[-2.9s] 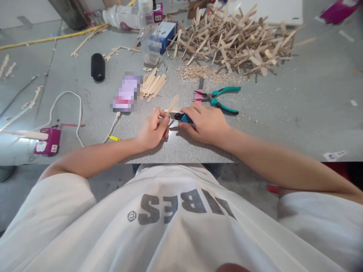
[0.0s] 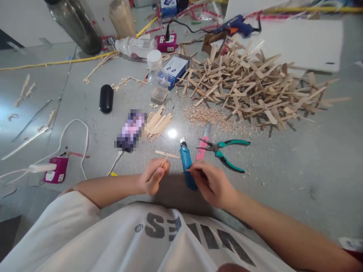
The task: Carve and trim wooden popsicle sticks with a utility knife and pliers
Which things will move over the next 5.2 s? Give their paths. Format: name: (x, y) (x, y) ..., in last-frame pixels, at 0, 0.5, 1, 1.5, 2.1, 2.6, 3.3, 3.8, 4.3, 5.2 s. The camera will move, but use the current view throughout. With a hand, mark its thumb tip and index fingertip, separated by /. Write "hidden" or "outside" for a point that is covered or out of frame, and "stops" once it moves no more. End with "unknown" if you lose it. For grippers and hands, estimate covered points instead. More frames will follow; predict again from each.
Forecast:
wooden popsicle stick: (163, 163) (182, 174) (187, 174) (184, 174) (183, 173) (186, 173) (186, 169) (185, 166) (186, 162) (187, 171)
wooden popsicle stick: (191, 169) (192, 178) (196, 179) (194, 183) (192, 186) (194, 182) (194, 180) (192, 177) (194, 169) (191, 177)
left hand: (163, 173)/(159, 175) (180, 184)/(173, 185) (185, 182)/(178, 185) (185, 183)/(180, 184) (185, 183)/(180, 188) (188, 184)/(179, 188) (187, 181)/(184, 184) (185, 174)/(177, 181) (186, 172)/(184, 176) (188, 180)/(176, 177)
right hand: (194, 171)/(190, 174) (190, 177)/(182, 176) (193, 176)/(184, 177) (190, 179)/(181, 180) (188, 180)/(179, 184) (191, 178)/(182, 182) (189, 177)/(183, 181) (188, 175)/(184, 177) (191, 170)/(188, 172) (189, 174)/(186, 179)

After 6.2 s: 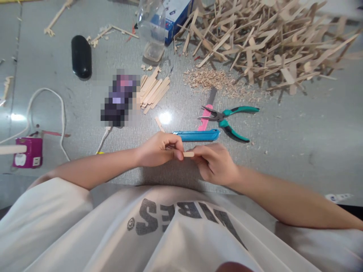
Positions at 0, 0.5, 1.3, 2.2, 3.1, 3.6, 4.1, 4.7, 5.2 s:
wooden popsicle stick: (187, 154) (186, 162) (184, 166) (182, 158) (179, 156) (177, 155) (181, 143) (181, 140) (177, 143)
wooden popsicle stick: (199, 156) (191, 155) (190, 160) (201, 160) (197, 162) (196, 162) (190, 150) (192, 149) (186, 151)
left hand: (190, 160)/(177, 157) (179, 162)/(177, 160) (176, 167)/(173, 163) (129, 144)/(114, 126) (118, 139)/(95, 120) (127, 142)/(121, 127) (174, 158)/(173, 145) (178, 156)/(181, 137) (180, 156)/(176, 138)
right hand: (197, 156)/(188, 160) (200, 160)/(185, 162) (195, 165)/(184, 168) (191, 158)/(186, 163) (186, 158)/(175, 159) (185, 157)/(174, 158) (183, 148)/(185, 153) (179, 147)/(181, 154) (176, 149)/(182, 157)

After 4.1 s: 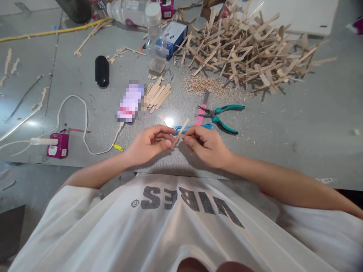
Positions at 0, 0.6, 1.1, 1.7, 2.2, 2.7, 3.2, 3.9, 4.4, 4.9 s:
blue utility knife: (191, 129) (191, 129) (191, 129) (191, 129) (191, 128) (184, 132) (207, 109) (202, 137) (204, 149) (204, 149)
wooden popsicle stick: (180, 134) (181, 131) (178, 134) (177, 128) (172, 120) (169, 117) (172, 130) (171, 130) (175, 128) (174, 128)
wooden popsicle stick: (187, 137) (188, 137) (185, 140) (185, 135) (183, 144) (184, 141) stops
left hand: (175, 143)/(174, 135) (178, 142)/(180, 128) (180, 142)/(177, 130) (177, 135)/(174, 135) (175, 124)/(167, 125) (163, 116)/(162, 119) (165, 122)/(168, 124) (165, 125)/(166, 124) (168, 126)/(170, 130) (169, 125)/(168, 129)
right hand: (182, 138)/(184, 142) (179, 137)/(181, 144) (177, 139)/(183, 147) (183, 135)/(181, 138) (180, 139)/(187, 142) (183, 134)/(183, 128) (208, 111)/(209, 105) (184, 139)/(179, 125) (186, 150)/(179, 150) (184, 141)/(188, 147)

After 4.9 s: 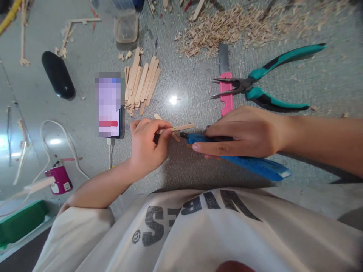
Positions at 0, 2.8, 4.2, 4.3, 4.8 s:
right hand: (199, 149)/(206, 147) (207, 150)/(186, 142) unknown

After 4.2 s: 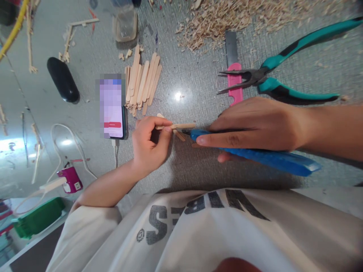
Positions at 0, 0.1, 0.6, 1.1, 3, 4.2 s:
blue utility knife: hidden (250, 152) (249, 152) (254, 154) (265, 133) (267, 128)
left hand: (169, 126)/(171, 128) (169, 126)/(172, 128) (172, 126)/(174, 125) (169, 129)/(177, 131) (172, 124)/(166, 136) (174, 125)/(166, 136)

